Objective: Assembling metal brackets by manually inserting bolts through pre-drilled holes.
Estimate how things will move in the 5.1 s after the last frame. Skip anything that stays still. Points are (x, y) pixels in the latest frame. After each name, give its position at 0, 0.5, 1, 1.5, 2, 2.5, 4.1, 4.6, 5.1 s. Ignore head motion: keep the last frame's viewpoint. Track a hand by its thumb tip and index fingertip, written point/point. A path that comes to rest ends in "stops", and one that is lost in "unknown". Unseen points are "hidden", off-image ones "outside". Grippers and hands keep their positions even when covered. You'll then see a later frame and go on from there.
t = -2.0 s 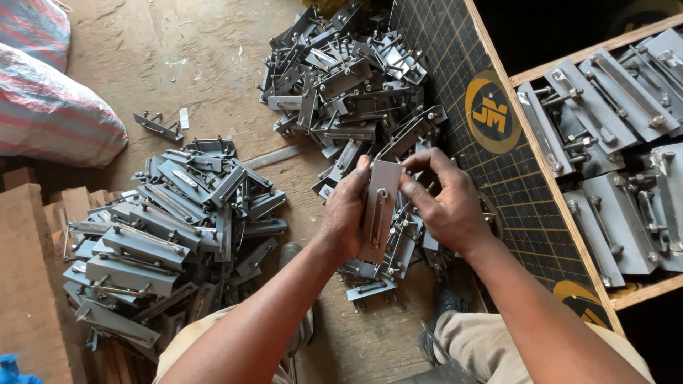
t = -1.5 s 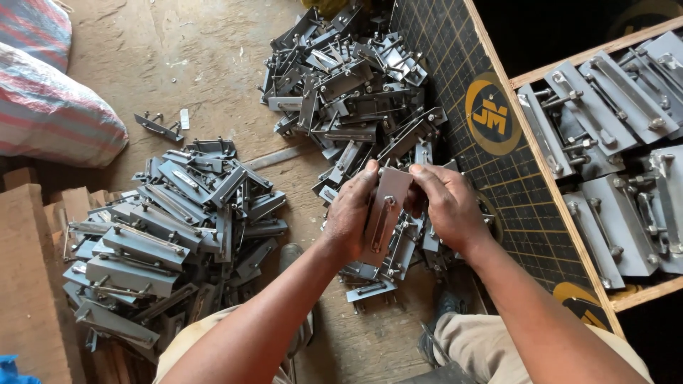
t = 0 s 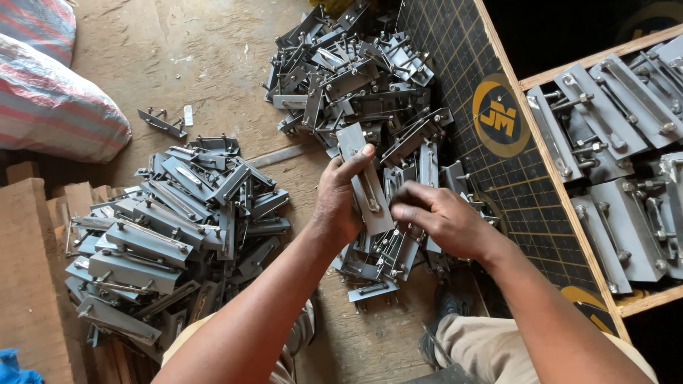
grey metal angle bracket with bolts: (364, 179) (363, 180) (368, 184) (366, 181) (366, 182) (364, 184) (90, 158) (138, 167) (142, 173)
left hand: (374, 146)/(361, 158) (371, 146)/(358, 158) (373, 149)/(361, 160) (375, 150)/(361, 157) (372, 151)/(361, 157) (361, 153)/(367, 158) (104, 159)/(87, 155) (156, 166)/(161, 172) (168, 132)/(168, 146)
right hand: (393, 204)/(397, 225) (391, 210)/(394, 223) (396, 204)/(395, 230) (387, 207)/(395, 231) (396, 194)/(396, 215) (407, 172)/(398, 186) unknown

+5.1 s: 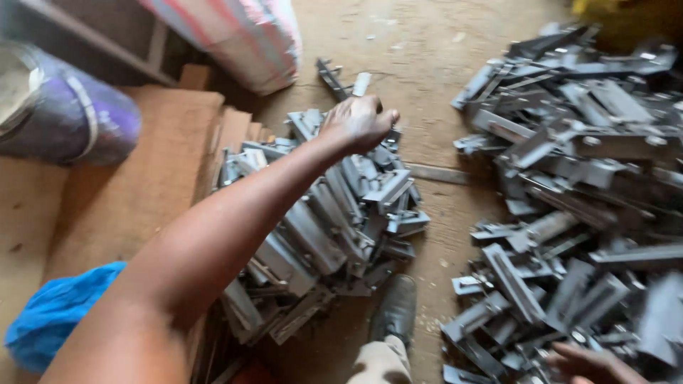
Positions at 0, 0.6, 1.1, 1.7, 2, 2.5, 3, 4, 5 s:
grey metal angle bracket with bolts: (571, 203) (571, 203) (559, 220) (504, 230) (489, 241) (498, 276) (496, 286) (496, 297) (497, 301)
left hand: (400, 114)/(378, 125) (647, 302)/(632, 296) (660, 267)/(648, 259) outside outside outside outside outside outside
right hand: outside/(557, 350) outside outside outside outside outside outside outside outside

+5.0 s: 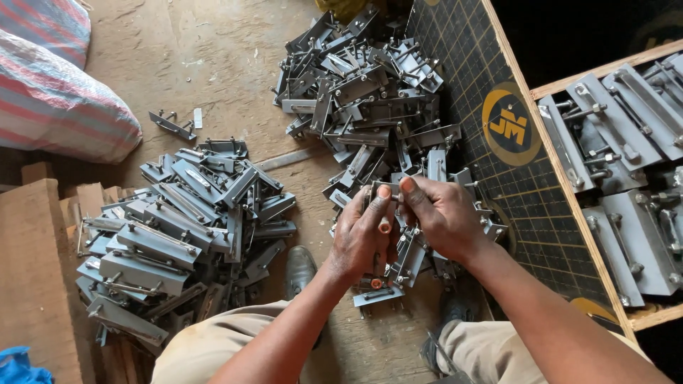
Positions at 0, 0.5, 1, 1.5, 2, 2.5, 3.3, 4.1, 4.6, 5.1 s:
grey metal angle bracket with bolts: (380, 231) (380, 230) (381, 231) (380, 231) (380, 229) (342, 203) stops
left hand: (390, 186)/(396, 220) (384, 190)/(392, 210) (385, 185)/(394, 214) (383, 185)/(394, 214) (380, 181)/(392, 214) (303, 158)/(337, 169) (297, 157)/(340, 169) (299, 163)/(343, 175) stops
right hand: (400, 181)/(405, 214) (393, 202)/(400, 193) (399, 188)/(403, 218) (394, 191)/(400, 209) (397, 188)/(400, 221) (376, 237)/(376, 229) (364, 236)/(383, 240) (362, 238)/(387, 244) (367, 246)/(381, 234) (359, 238)/(386, 244)

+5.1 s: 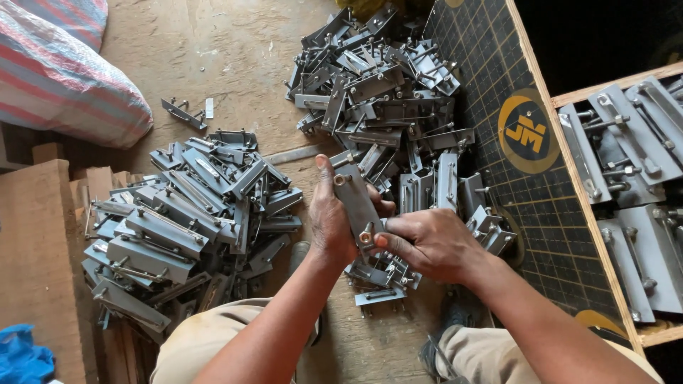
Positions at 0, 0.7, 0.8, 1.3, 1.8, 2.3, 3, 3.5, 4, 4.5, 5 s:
grey metal angle bracket with bolts: (355, 205) (359, 208) (356, 205) (362, 204) (366, 199) (368, 199) (371, 201) stops
left hand: (316, 159)/(358, 177) (324, 160)/(365, 184) (319, 156)/(363, 184) (357, 166)/(358, 171) (389, 185)/(364, 174) (389, 185)/(365, 171) (391, 185)/(367, 173) (395, 191)/(370, 177) stops
right hand: (371, 238)/(397, 246) (375, 242)/(401, 248) (373, 248)/(398, 250) (392, 226)/(405, 235) (405, 196)/(410, 182) (415, 206)/(408, 198) (407, 201)/(410, 190) (406, 181)/(401, 214) (407, 191)/(406, 203) (408, 182)/(400, 206) (404, 190)/(402, 204)

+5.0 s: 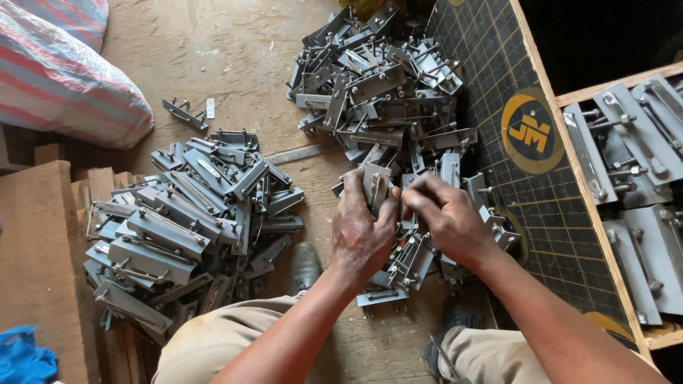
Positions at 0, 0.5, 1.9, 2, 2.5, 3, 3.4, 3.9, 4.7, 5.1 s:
grey metal angle bracket with bolts: (375, 199) (369, 197) (354, 195) (356, 195) (351, 194) (354, 195) (354, 196) (347, 192) (350, 193) (342, 191)
left hand: (396, 191)/(372, 175) (388, 188)/(368, 180) (370, 174)/(358, 187) (375, 175)/(361, 187) (371, 174)/(359, 185) (372, 171)/(359, 183) (367, 170)/(357, 182) (363, 169)/(356, 181) (364, 172)/(355, 182) (366, 161)/(359, 173)
right hand: (404, 189)/(403, 203) (408, 187)/(399, 219) (384, 222)/(405, 235) (386, 218)/(414, 240) (382, 223)/(401, 231) (384, 209)/(411, 236) (386, 215)/(409, 233) (383, 222)/(397, 227) (382, 217)/(403, 231) (390, 218)/(392, 211)

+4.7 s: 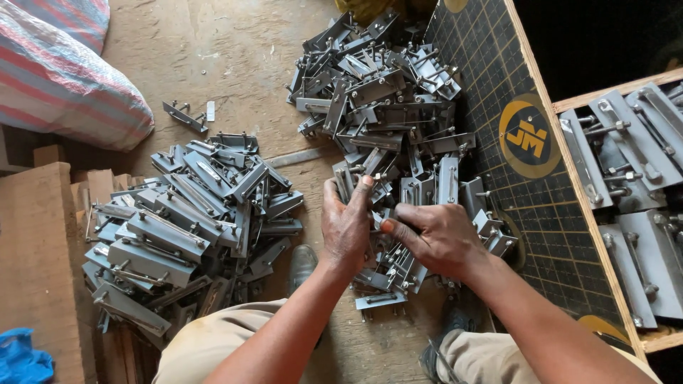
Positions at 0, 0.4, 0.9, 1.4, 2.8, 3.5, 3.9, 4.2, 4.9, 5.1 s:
grey metal angle bracket with bolts: (352, 198) (344, 196) (344, 196) (342, 196) (362, 210) (363, 209) (338, 207) (187, 185) (156, 164) (139, 166)
left hand: (366, 177)/(357, 187) (368, 167)/(361, 179) (361, 168)/(354, 176) (361, 170)/(353, 180) (352, 171)/(366, 180) (332, 164)/(363, 170) (285, 148)/(300, 162) (127, 193)/(132, 181) (152, 210)/(122, 201) (154, 210)/(134, 204)
right hand: (384, 222)/(404, 236) (392, 223)/(394, 216) (409, 200)/(409, 220) (392, 220)/(394, 219) (396, 204)/(394, 225) (399, 207)/(374, 190) (377, 206)/(337, 208) (202, 193)/(189, 165) (132, 180)/(147, 174) (131, 172)/(137, 171)

